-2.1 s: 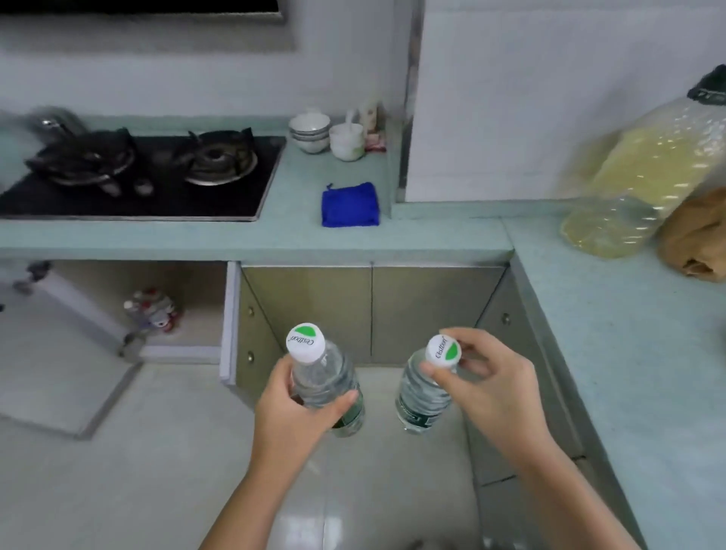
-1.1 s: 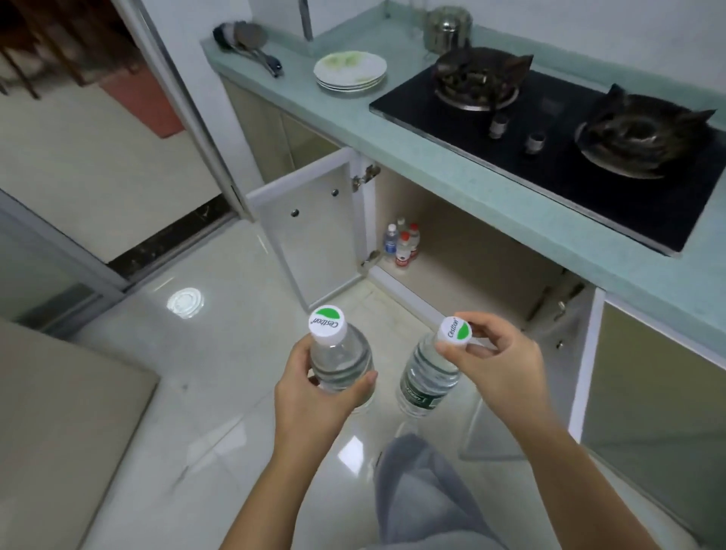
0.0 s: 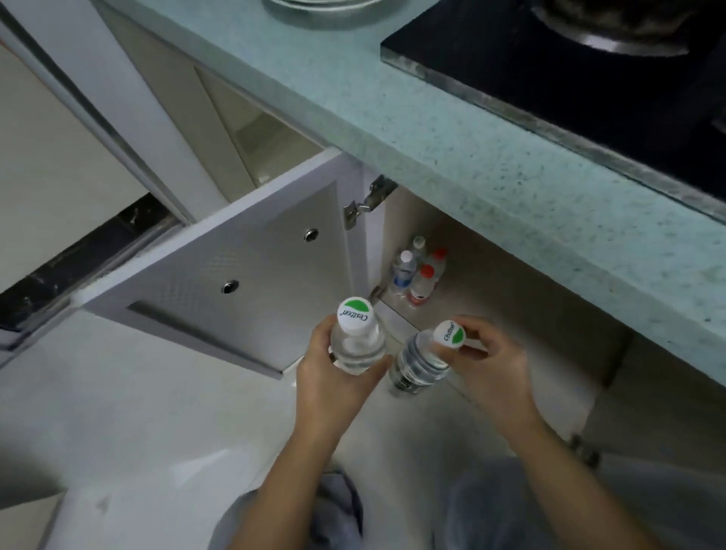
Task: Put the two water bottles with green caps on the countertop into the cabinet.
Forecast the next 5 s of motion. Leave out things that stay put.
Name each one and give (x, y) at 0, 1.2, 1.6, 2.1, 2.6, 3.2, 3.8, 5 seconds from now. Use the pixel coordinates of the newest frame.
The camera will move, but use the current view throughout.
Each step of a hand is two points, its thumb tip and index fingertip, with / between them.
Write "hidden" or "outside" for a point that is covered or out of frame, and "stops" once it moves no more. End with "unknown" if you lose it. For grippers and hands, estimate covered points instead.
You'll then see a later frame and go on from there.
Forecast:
green-capped water bottle: (357, 340) (434, 302) (441, 296) stops
green-capped water bottle: (422, 361) (467, 303) (462, 285) (460, 280) (463, 283) (464, 286) (458, 279) (457, 275)
left hand: (392, 360)/(351, 316) (449, 314)/(436, 294) (454, 310)/(443, 289) (456, 313)/(447, 293) (456, 313)/(445, 292) (456, 314)/(446, 293) (456, 314)/(445, 293) (450, 315)/(447, 303)
right hand: (431, 346)/(442, 323) (466, 286)/(476, 273) (460, 271)/(467, 258) (460, 271)/(465, 257) (460, 270)/(468, 258) (464, 273)/(469, 262) (454, 264)/(467, 265) (464, 274)/(472, 266)

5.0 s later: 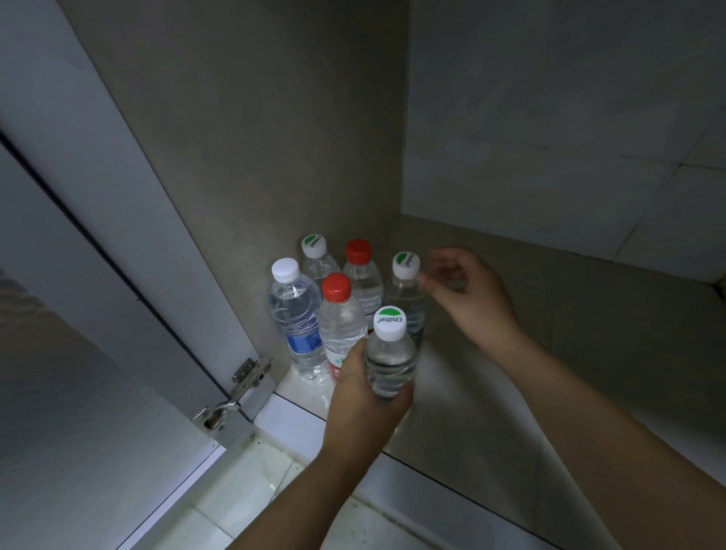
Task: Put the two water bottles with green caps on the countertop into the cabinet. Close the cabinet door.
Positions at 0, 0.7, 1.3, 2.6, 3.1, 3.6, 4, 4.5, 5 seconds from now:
cabinet door with white edging: (85, 391) (85, 391) (85, 391) (85, 391) (85, 391) (85, 391) (85, 391) (85, 391) outside
left hand: (413, 381)/(396, 348) (419, 387)/(382, 354) (388, 383)/(361, 351) (339, 363)/(320, 340) (288, 321)/(282, 299) outside/(32, 303) unknown
right hand: (415, 276)/(425, 254) (376, 337)/(373, 304) (394, 316)/(397, 286) (377, 323)/(387, 285) (387, 304)/(395, 282) (206, 325)/(233, 288) unknown

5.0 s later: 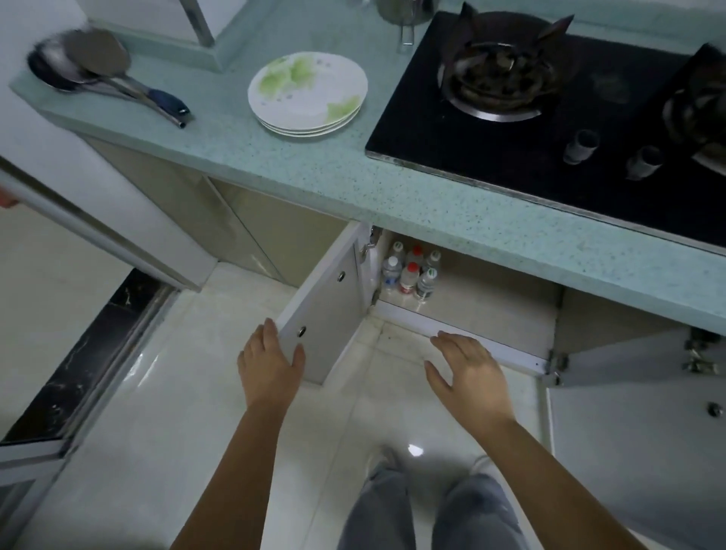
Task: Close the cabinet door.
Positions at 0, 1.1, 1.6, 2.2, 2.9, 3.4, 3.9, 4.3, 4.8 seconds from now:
cabinet door with white edging: (329, 301) (404, 294) (416, 288) (417, 280) (429, 282) stops
cabinet door with white edging: (641, 437) (641, 437) (641, 437) (641, 437) (664, 444) (650, 440) (604, 373) (592, 349) (585, 347)
left hand: (298, 348)/(266, 324) (507, 341)/(468, 306) (552, 311)/(495, 270) (576, 314)/(516, 273) (673, 442)/(663, 394) (600, 446)/(595, 398) (528, 398)/(518, 354) (495, 365)/(484, 327) (512, 340)/(491, 307)
right hand: (429, 362)/(434, 345) (551, 372)/(555, 358) (585, 340)/(588, 327) (631, 376)/(640, 360) outside outside (592, 402)/(633, 394) (547, 336)/(583, 325) (545, 298)/(599, 290)

